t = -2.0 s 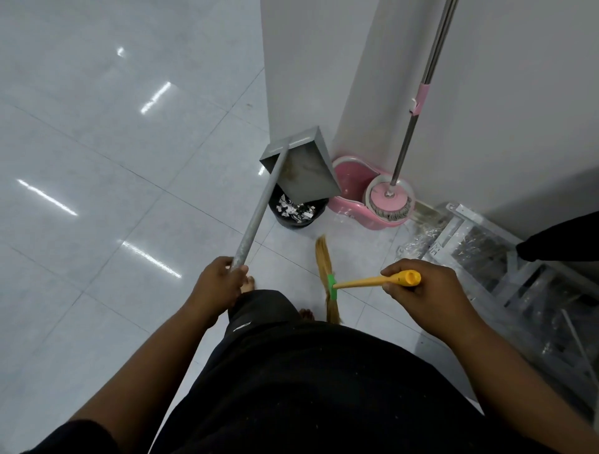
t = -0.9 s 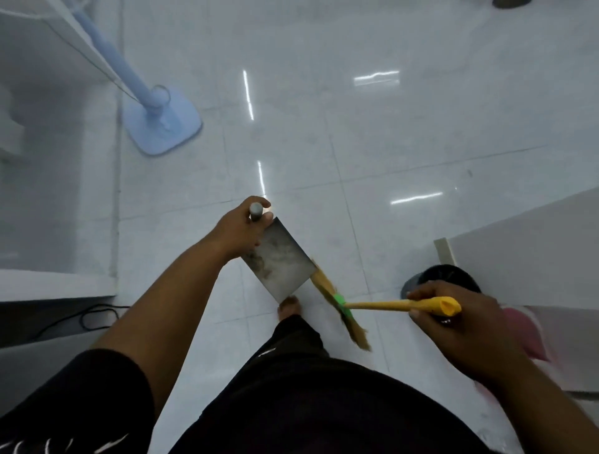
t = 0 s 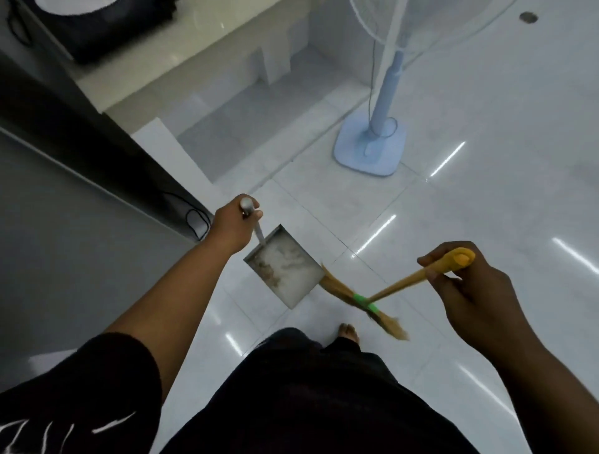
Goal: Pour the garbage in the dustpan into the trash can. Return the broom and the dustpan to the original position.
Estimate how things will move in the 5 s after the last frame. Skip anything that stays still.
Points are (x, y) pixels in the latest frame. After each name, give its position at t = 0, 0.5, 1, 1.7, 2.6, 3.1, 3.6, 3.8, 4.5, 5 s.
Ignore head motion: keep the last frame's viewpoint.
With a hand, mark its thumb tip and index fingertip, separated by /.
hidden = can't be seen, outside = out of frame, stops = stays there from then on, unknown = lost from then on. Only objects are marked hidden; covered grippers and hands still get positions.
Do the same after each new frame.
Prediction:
gray long-handled metal dustpan: (284, 266) (260, 248) (250, 234) (243, 226) (241, 223) stops
straw broom with yellow handle: (371, 301) (293, 181) (227, 104) (204, 98) (200, 141) (207, 151) (258, 229) stops
left hand: (257, 210)/(257, 208) (211, 171)/(212, 171) (194, 153)/(194, 152) (188, 147)/(190, 143) (189, 149)/(183, 148) (190, 149)/(178, 152) (172, 134)/(158, 141) (163, 130)/(142, 137) (27, 196)/outside outside
right hand: (428, 275)/(429, 263) (342, 135)/(335, 122) (258, 72)/(252, 61) (224, 71)/(222, 65) (177, 106)/(179, 108) (170, 104)/(179, 109) (185, 104)/(191, 103) (178, 97)/(180, 91) (59, 142)/(29, 113) outside

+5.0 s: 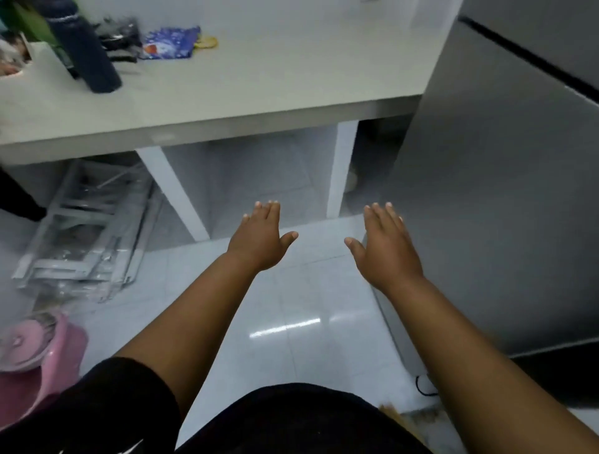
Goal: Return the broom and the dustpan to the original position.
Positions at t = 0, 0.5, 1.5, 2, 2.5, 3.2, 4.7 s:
pink spin mop: (23, 342) (23, 342) (23, 342) (23, 342) (23, 342) outside outside
left hand: (295, 230)/(275, 199) (155, 238)/(121, 225) outside outside outside outside outside
right hand: (349, 235)/(370, 205) (199, 214)/(203, 184) outside outside outside outside outside

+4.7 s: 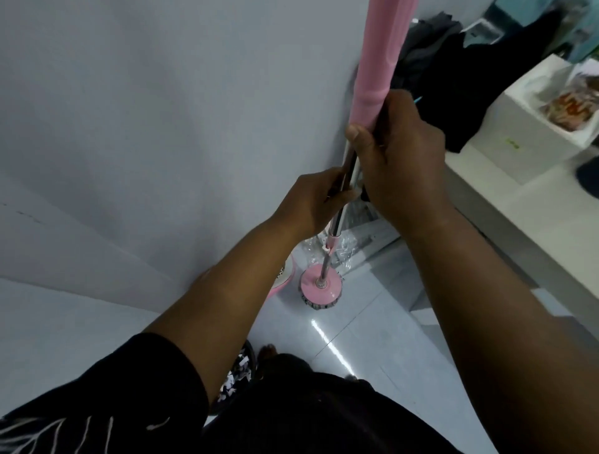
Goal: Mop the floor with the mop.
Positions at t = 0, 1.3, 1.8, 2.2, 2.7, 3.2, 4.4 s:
pink spin mop: (343, 201) outside outside outside outside outside outside
left hand: (353, 187)/(348, 191) outside outside outside outside outside outside
right hand: (354, 124)/(367, 113) outside outside outside outside outside outside

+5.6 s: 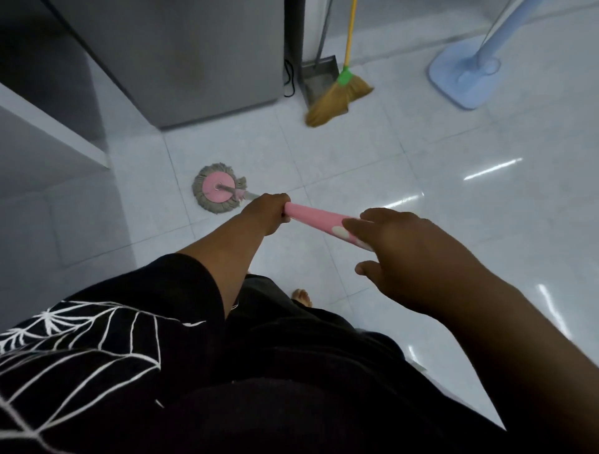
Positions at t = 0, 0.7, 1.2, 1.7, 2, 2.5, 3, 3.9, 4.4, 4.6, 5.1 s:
pink spin mop: (288, 209) (191, 173) (109, 117) (109, 145) (87, 125) outside outside outside outside outside outside
left hand: (285, 216)/(284, 210) (203, 187)/(210, 180) (133, 139)/(140, 136) (137, 165)/(147, 158) (120, 147)/(132, 135) (28, 87)/(38, 78) (44, 118)/(56, 111) outside/(4, 17) (22, 66)/(31, 53) (34, 89)/(48, 80) (38, 75)/(48, 63)
right hand: (350, 265)/(343, 228) (228, 215)/(210, 183) (119, 135)/(102, 108) (112, 174)/(98, 144) (83, 132)/(77, 126) outside outside outside outside outside outside

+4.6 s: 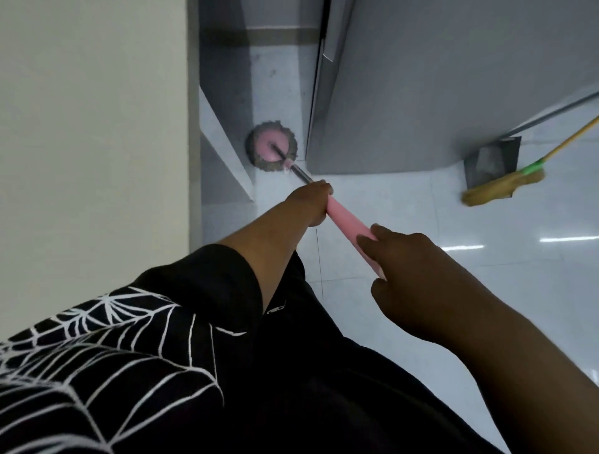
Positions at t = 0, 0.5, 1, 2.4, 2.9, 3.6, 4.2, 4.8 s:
pink spin mop: (328, 201) (322, 170) (294, 83) (372, 209) (455, 288) (402, 377) (275, 301) (382, 383)
left hand: (321, 206)/(328, 192) (319, 183)/(326, 166) (307, 92)/(305, 97) (359, 218)/(358, 205) (428, 277)/(423, 267) (373, 347)/(368, 335) (267, 286)/(261, 276) (358, 359)/(349, 342)
right hand: (372, 273)/(359, 255) (339, 225)/(331, 198) (296, 123)/(297, 99) (444, 294)/(428, 243) outside/(560, 360) outside (362, 358)/(335, 336) outside/(476, 452)

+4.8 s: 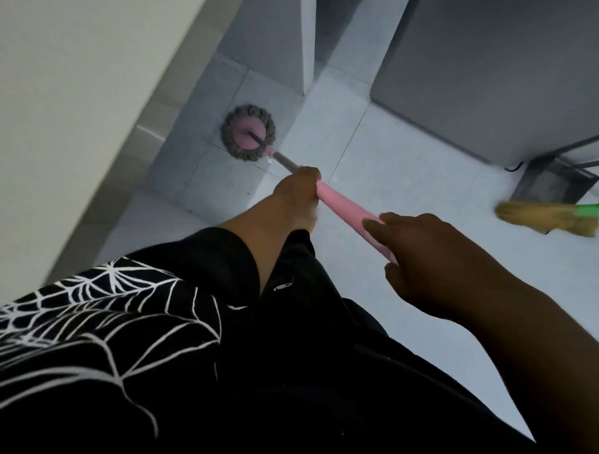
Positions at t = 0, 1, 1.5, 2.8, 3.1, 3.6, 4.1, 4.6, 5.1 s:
pink spin mop: (318, 186) (239, 143) (284, 202) (209, 206) (254, 240) (405, 359) (395, 275) (346, 185) (353, 285)
left hand: (311, 196)/(312, 182) (246, 150)/(243, 144) (284, 206)/(281, 196) (217, 211)/(212, 199) (255, 239)/(253, 224) (386, 330)/(390, 311) (377, 260)/(382, 252) (335, 189)/(341, 176) (343, 261)/(348, 258)
right hand: (386, 254)/(361, 222) (288, 178)/(275, 158) (359, 254)/(334, 232) (264, 239)/(248, 224) (329, 295)/(303, 273) outside (487, 411)/(470, 375) (384, 261)/(380, 245) (401, 410)/(391, 367)

